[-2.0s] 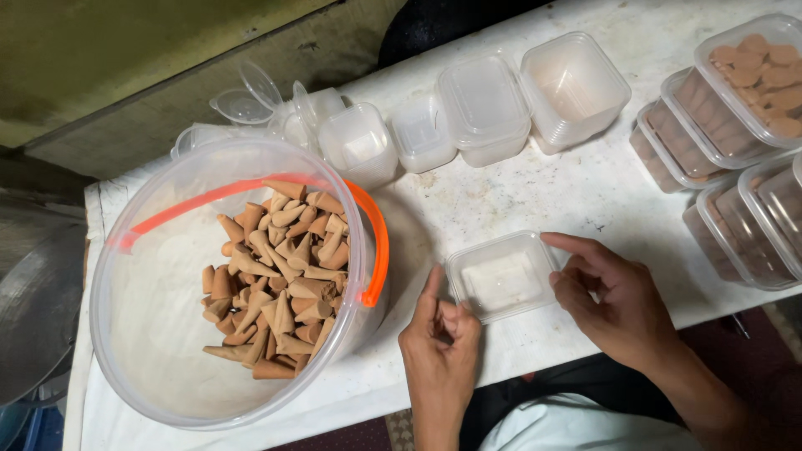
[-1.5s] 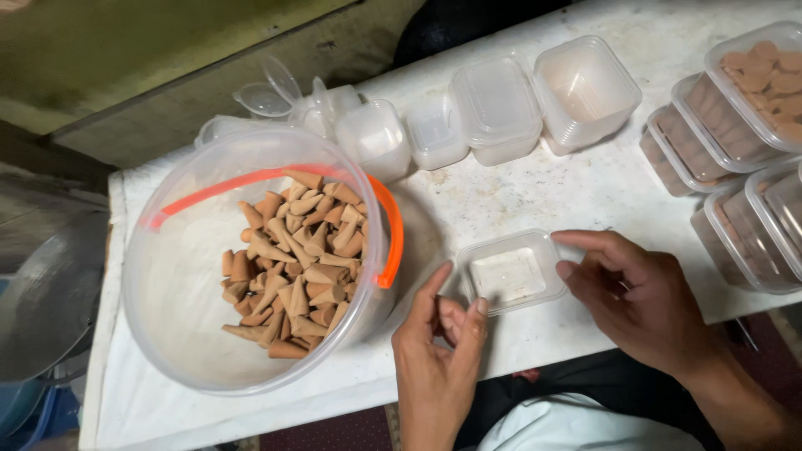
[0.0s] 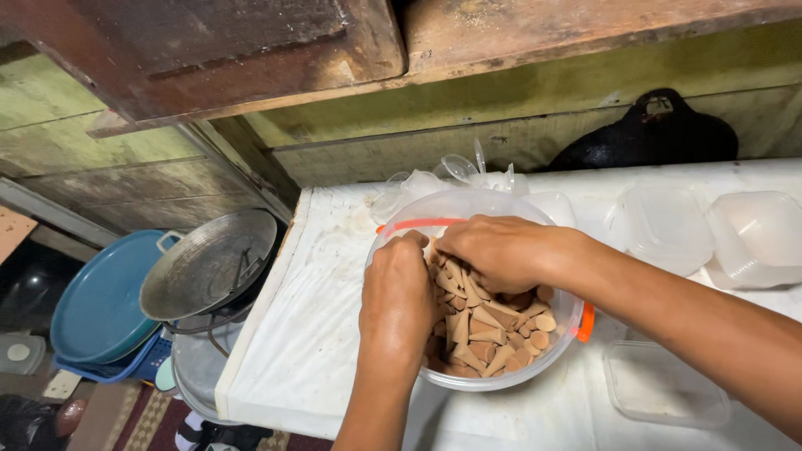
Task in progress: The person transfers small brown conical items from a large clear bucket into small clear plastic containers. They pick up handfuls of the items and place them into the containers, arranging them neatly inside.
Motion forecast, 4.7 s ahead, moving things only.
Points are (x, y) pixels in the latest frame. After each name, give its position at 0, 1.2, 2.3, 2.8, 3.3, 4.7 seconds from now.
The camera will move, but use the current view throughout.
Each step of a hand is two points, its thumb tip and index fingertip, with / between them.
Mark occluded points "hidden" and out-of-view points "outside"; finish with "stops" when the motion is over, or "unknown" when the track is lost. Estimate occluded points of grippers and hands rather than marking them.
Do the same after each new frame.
small brown cone: hidden (515, 287) (623, 297) (692, 373) (675, 366) (675, 372)
left hand: (421, 280)/(424, 250) (516, 310)/(512, 282) (631, 310)/(618, 258) (653, 363)/(680, 327) (663, 370)/(660, 351) (664, 367)/(663, 342)
right hand: (481, 276)/(458, 268) (527, 277)/(530, 298) (671, 304)/(646, 289) (718, 380)/(708, 375) (695, 379)/(684, 365) (695, 381)/(688, 347)

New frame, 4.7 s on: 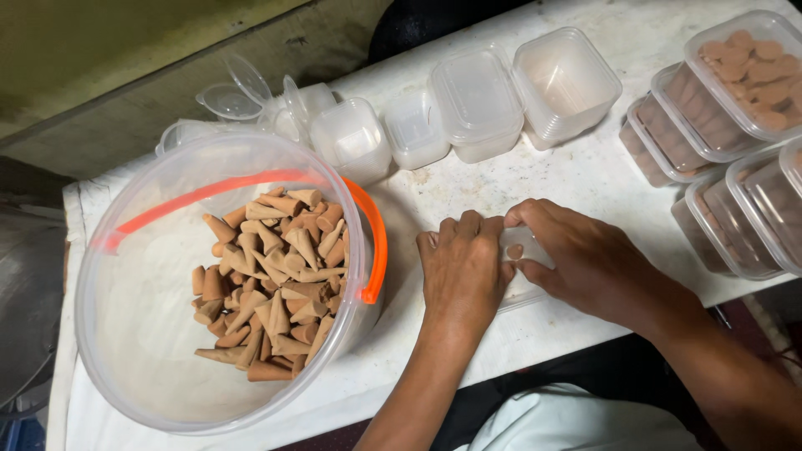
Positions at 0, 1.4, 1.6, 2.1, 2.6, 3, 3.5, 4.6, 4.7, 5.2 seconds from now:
small brown cone: hidden hidden hidden hidden hidden hidden (469, 236) (525, 267) (527, 267) (532, 274)
left hand: (505, 257)/(500, 233) (172, 324)/(189, 324) (184, 350)/(218, 320) (110, 340)/(135, 295) (101, 341)/(124, 278) (98, 356)/(121, 289) (382, 290)/(393, 226) (486, 263)/(501, 228) (486, 260)/(500, 227) (478, 261)/(500, 234)
right hand: (528, 264)/(517, 234) (272, 263)/(245, 261) (276, 268)/(261, 277) (196, 320)/(201, 321) (247, 308)/(224, 315) (236, 334)/(247, 323) (485, 251)/(449, 219) (533, 277)/(536, 274) (534, 279)/(531, 270) (534, 294)/(534, 281)

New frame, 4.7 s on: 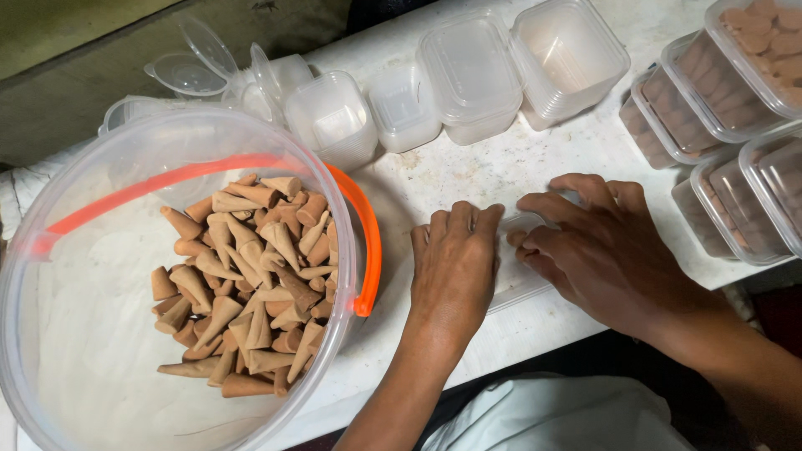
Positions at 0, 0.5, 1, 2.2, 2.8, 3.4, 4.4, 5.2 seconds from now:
small clear rectangular plastic container: (515, 263) (515, 263) (520, 261) (518, 261) (525, 261) (525, 261) (537, 245) (515, 250)
small brown cone: (524, 252) (529, 260) (536, 268) (534, 263) (529, 262) (520, 238) hidden (507, 231)
left hand: (480, 246)/(496, 210) (473, 247)/(496, 217) (463, 255)/(493, 222) (465, 255)/(481, 228) (487, 257)/(490, 192) (523, 247)/(526, 229) (498, 228)/(530, 202) (493, 238)/(483, 251)
right hand: (531, 264)/(527, 255) (530, 280)/(530, 267) (534, 248)/(526, 271) (544, 272)/(540, 259) (546, 267)/(544, 252) (550, 229)/(527, 226) (545, 241)/(527, 213) (516, 229)/(519, 216)

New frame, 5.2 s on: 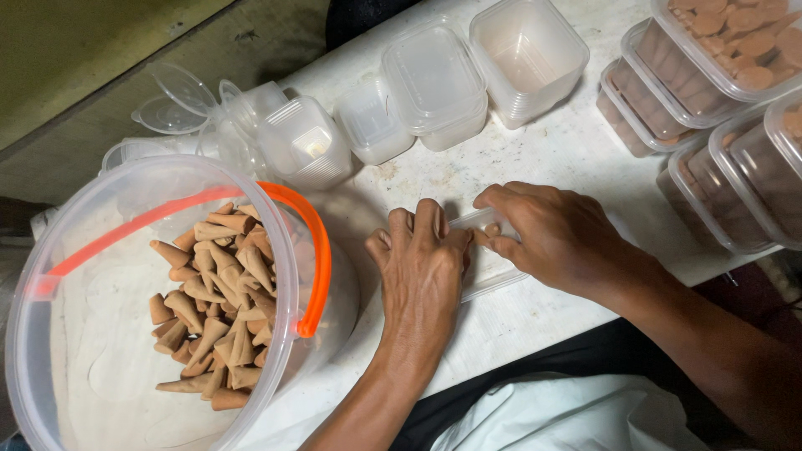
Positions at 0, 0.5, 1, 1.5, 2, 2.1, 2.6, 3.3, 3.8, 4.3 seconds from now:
left hand: (466, 245)/(458, 258) (478, 247)/(480, 247) (465, 238)/(468, 229) (475, 248)/(469, 218) (470, 231)/(468, 238) (473, 231)/(465, 241) (466, 223)/(464, 232) (467, 221)/(468, 218) (465, 232)/(462, 225) (335, 345)/(340, 279)
right hand: (487, 235)/(490, 222) (490, 239)/(494, 230) (492, 235)/(498, 232) (494, 231)/(497, 231) (495, 229)/(493, 228) (496, 230)/(493, 228) (495, 226)/(494, 225) (493, 232)/(489, 223) (498, 241)/(481, 204) (397, 238)/(373, 221)

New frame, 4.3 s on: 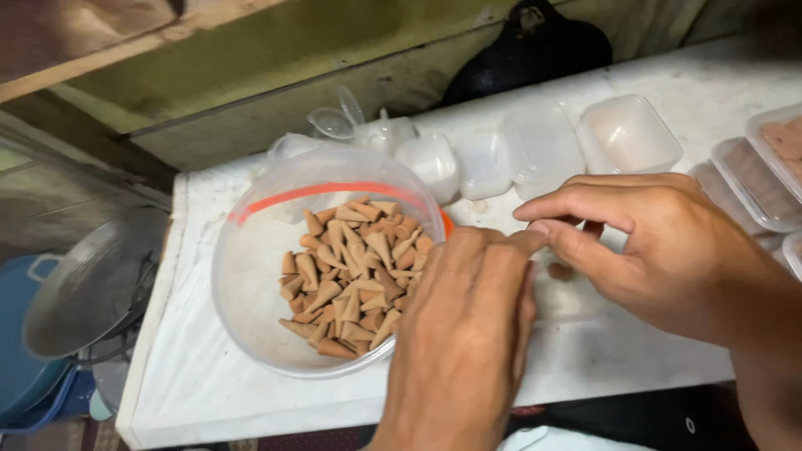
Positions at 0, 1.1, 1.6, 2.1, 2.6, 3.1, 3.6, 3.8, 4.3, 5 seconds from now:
small brown cone: hidden hidden hidden hidden (514, 252) (568, 283) (567, 262) (567, 262) (569, 273) (569, 273)
left hand: (523, 277)/(539, 234) (279, 285)/(294, 264) (276, 284)/(295, 262) (311, 290)/(315, 305) (494, 284)/(483, 260) (576, 284)/(580, 275) (546, 284)/(543, 275) (538, 286)/(534, 288) (542, 268)/(541, 261) (542, 290)/(533, 256)
right hand: (544, 233)/(520, 220) (336, 342)/(347, 326) (382, 333)/(380, 319) (392, 287)/(389, 311) (524, 268)/(495, 243) (593, 286)/(568, 271) (593, 260)/(567, 259) (597, 264)/(569, 259) (604, 260)/(586, 247) (565, 261)/(553, 235)

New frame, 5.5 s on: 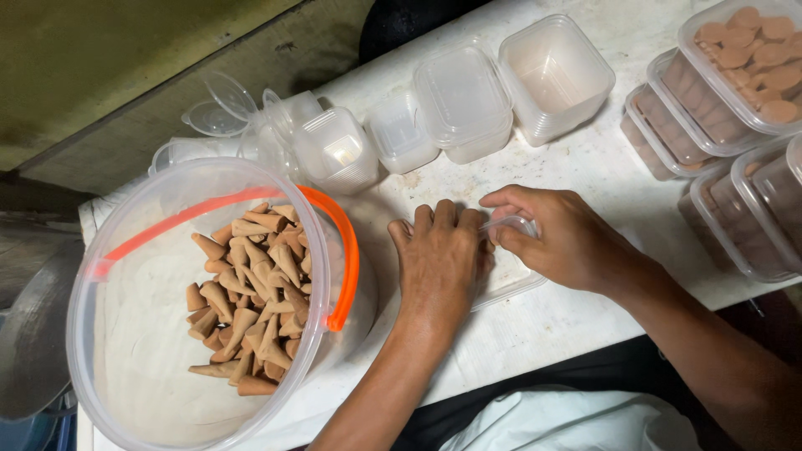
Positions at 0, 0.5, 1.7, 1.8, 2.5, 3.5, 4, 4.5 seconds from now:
small clear rectangular plastic container: (504, 263) (507, 270) (510, 284) stops
left hand: (481, 259)/(471, 234) (483, 262)/(482, 236) (495, 269)/(488, 255) (493, 270)/(487, 255) (478, 277)/(479, 240) (171, 332)/(185, 326) (158, 310)/(167, 321) (157, 315)/(154, 303)
right hand: (501, 232)/(486, 212) (513, 250)/(495, 223) (514, 268)/(499, 247) (514, 268)/(499, 247) (533, 285)/(500, 223) (232, 275)/(249, 297) (233, 313)/(247, 308) (244, 330)/(245, 325)

